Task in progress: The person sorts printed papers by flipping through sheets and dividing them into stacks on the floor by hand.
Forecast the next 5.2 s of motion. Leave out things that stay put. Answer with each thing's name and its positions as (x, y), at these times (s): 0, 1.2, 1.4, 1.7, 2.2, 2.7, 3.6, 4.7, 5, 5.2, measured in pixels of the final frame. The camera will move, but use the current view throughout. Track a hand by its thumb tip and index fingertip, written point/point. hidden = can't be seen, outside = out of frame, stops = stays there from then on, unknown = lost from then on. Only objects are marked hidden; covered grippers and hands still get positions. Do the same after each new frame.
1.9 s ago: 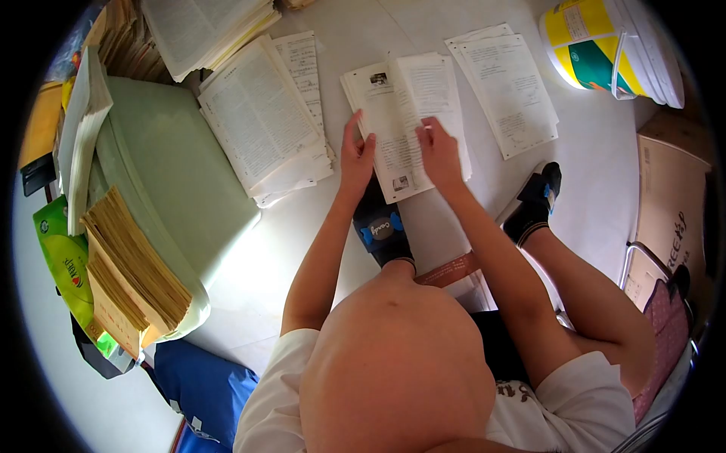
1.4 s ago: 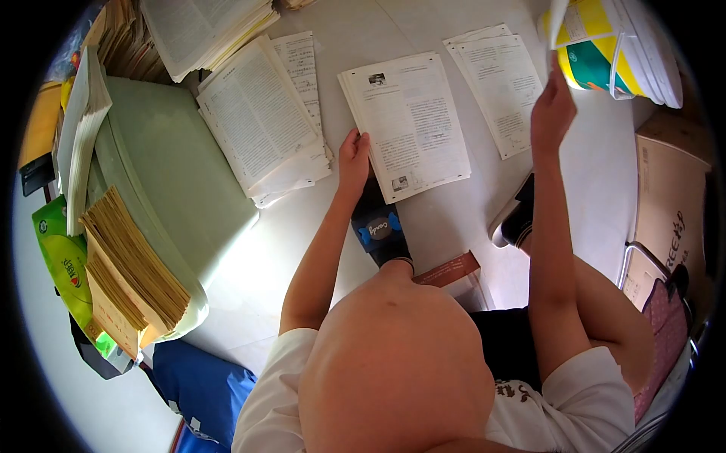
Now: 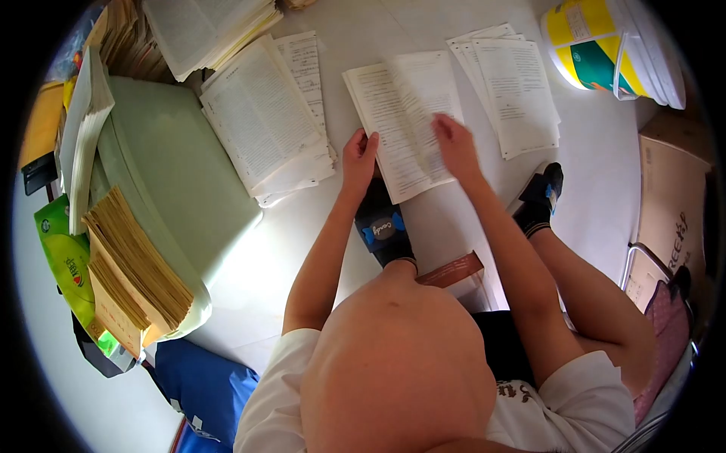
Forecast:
stack of printed papers: (399, 130) (414, 124) (418, 124) (417, 123) (416, 122) (416, 123) (423, 122) (417, 123) stops
small pile of printed sheets: (507, 91) (507, 91) (507, 91) (507, 91) (507, 91) (507, 91) (507, 91) (521, 82) (503, 80) (425, 107)
printed sheet with portrait photo: (425, 113) (521, 84) (521, 84) (521, 84) (521, 84) (521, 84) (521, 84) (528, 82) hidden hidden
right hand: (435, 125)/(434, 117) (421, 141)/(425, 117) (393, 159)/(399, 134) (399, 157)/(400, 136) (396, 161)/(401, 142) (420, 146)/(413, 123) (408, 142)/(410, 143) (507, 106)/(518, 84) (494, 106)/(498, 85) (391, 152)/(403, 130)

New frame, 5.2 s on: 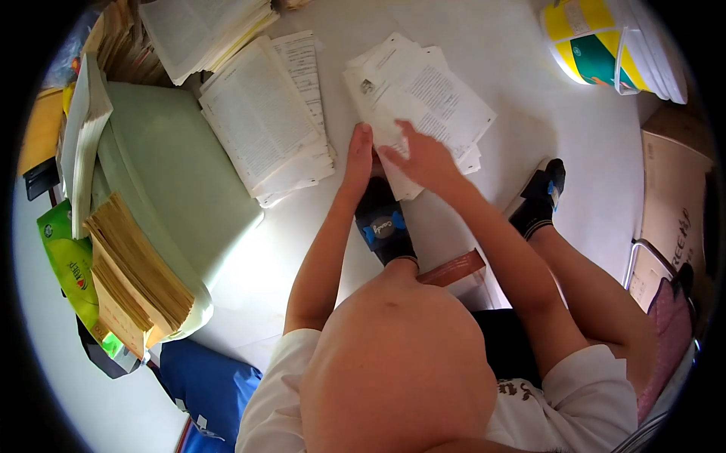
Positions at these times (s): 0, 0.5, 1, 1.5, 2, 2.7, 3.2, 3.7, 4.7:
stack of printed papers: (415, 125) (410, 118) (421, 66) (417, 71) (422, 89) (269, 25) (198, 15) (203, 27) (393, 93)
thick stack of yellowed pages: (205, 28) (205, 28) (205, 28) (205, 28) (205, 28) (205, 28) (205, 28) (216, 18) (387, 22)
left hand: (371, 128)/(376, 125) (387, 138)/(378, 128) (403, 109)/(382, 91) (379, 89)/(359, 77) (379, 104)/(359, 94) (240, 62)/(221, 59) (177, 52)/(174, 73) (188, 72)/(177, 83) (357, 124)/(335, 103)
right hand: (389, 150)/(402, 127) (464, 101)/(478, 84) (455, 84)/(460, 65) (446, 81)/(455, 62) (445, 97)/(453, 77) (354, 61)/(355, 58) (251, 13)/(259, 7) (267, 17)/(280, 20) (433, 81)/(435, 61)

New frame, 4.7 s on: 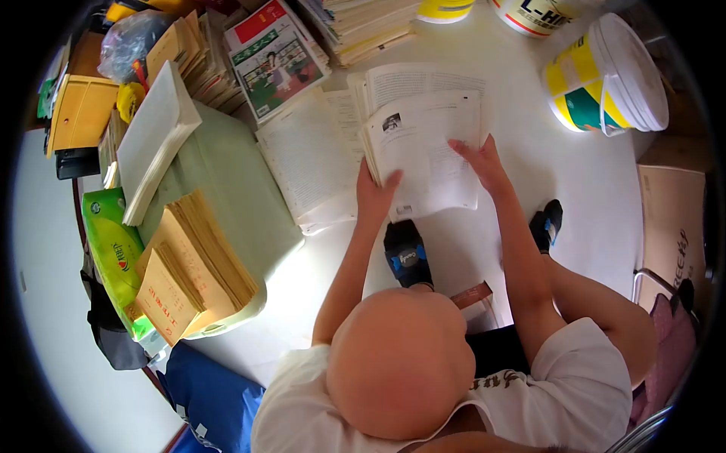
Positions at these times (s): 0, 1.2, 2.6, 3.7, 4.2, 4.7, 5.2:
stack of printed papers: (424, 149) (461, 133) (459, 134) (430, 165) (434, 165) (433, 167) (428, 169)
printed sheet with portrait photo: hidden hidden hidden hidden hidden (436, 166) (448, 152)
left hand: (397, 171)/(381, 154) (422, 128)/(404, 116) (423, 136)/(410, 129) (414, 170)/(407, 163) (402, 168)/(414, 170) (406, 172)/(413, 176) (410, 174)/(414, 171)
right hand: (453, 142)/(455, 126) (477, 141)/(484, 128) (487, 138)/(493, 128) (442, 163)/(444, 146) (410, 181)/(417, 164) (412, 183)/(418, 167) (449, 157)/(454, 151)

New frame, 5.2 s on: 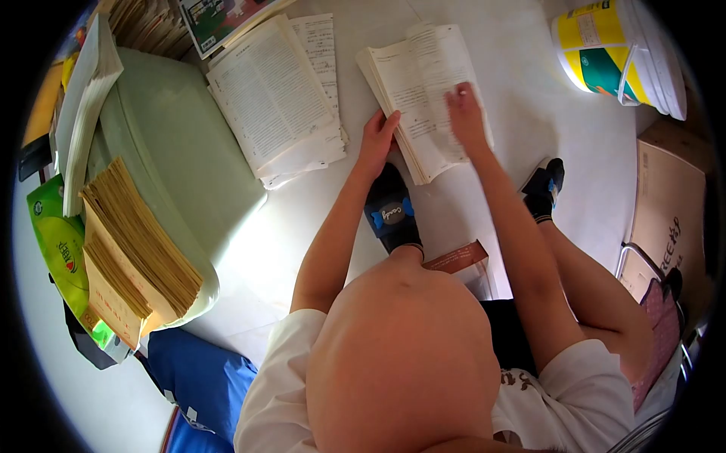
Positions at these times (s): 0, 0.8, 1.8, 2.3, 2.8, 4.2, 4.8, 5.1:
printed sheet with portrait photo: (448, 88) (501, 61) (503, 62) (503, 62) (503, 62) hidden hidden hidden
printed text sheet: hidden (434, 102) (437, 99) (438, 93) (564, 28) (510, 71) stops
right hand: (446, 95)/(452, 89) (484, 88)/(490, 70) (412, 126)/(412, 103) (438, 98)/(438, 92) (570, 44)/(573, 30) (405, 128)/(410, 101) (410, 126)/(414, 106) (416, 122)/(415, 109)

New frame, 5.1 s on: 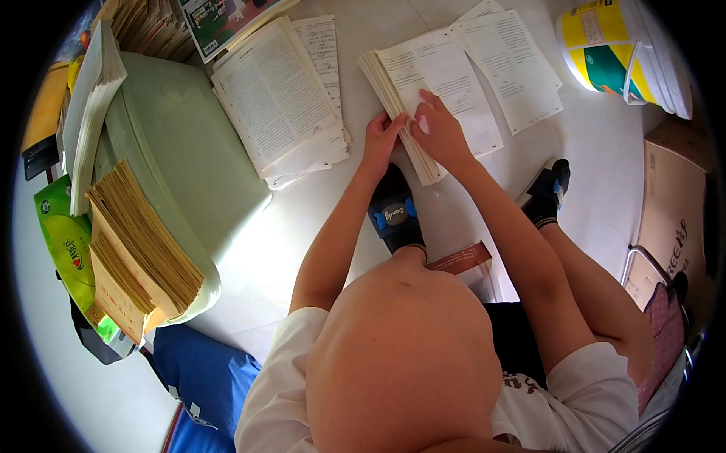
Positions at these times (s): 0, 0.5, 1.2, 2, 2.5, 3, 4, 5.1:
printed text sheet: (441, 100) (520, 49) (511, 66) (512, 71) (512, 71) (512, 71) hidden hidden
printed text sheet: hidden hidden (439, 100) (442, 99) (442, 99) (444, 99) (522, 50) (510, 63)
right hand: (418, 122)/(417, 109) (563, 41)/(569, 31) (487, 88)/(495, 69) (416, 131)/(425, 102) (415, 130)/(422, 113) (421, 124)/(425, 114) (525, 54)/(520, 38) (412, 129)/(416, 108)

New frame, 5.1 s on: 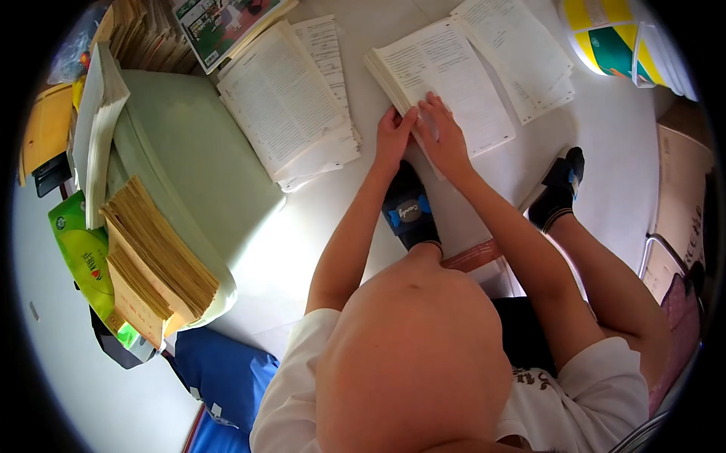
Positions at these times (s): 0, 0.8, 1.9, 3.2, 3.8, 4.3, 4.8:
printed text sheet: (447, 91) (447, 91) (448, 91) (542, 14) (518, 56) stops
right hand: (420, 124)/(423, 103) (424, 127)/(432, 111) (427, 126)/(433, 101) (545, 21)/(537, 2) (473, 80)/(477, 58) (422, 123)/(424, 102) (445, 103)/(434, 91)

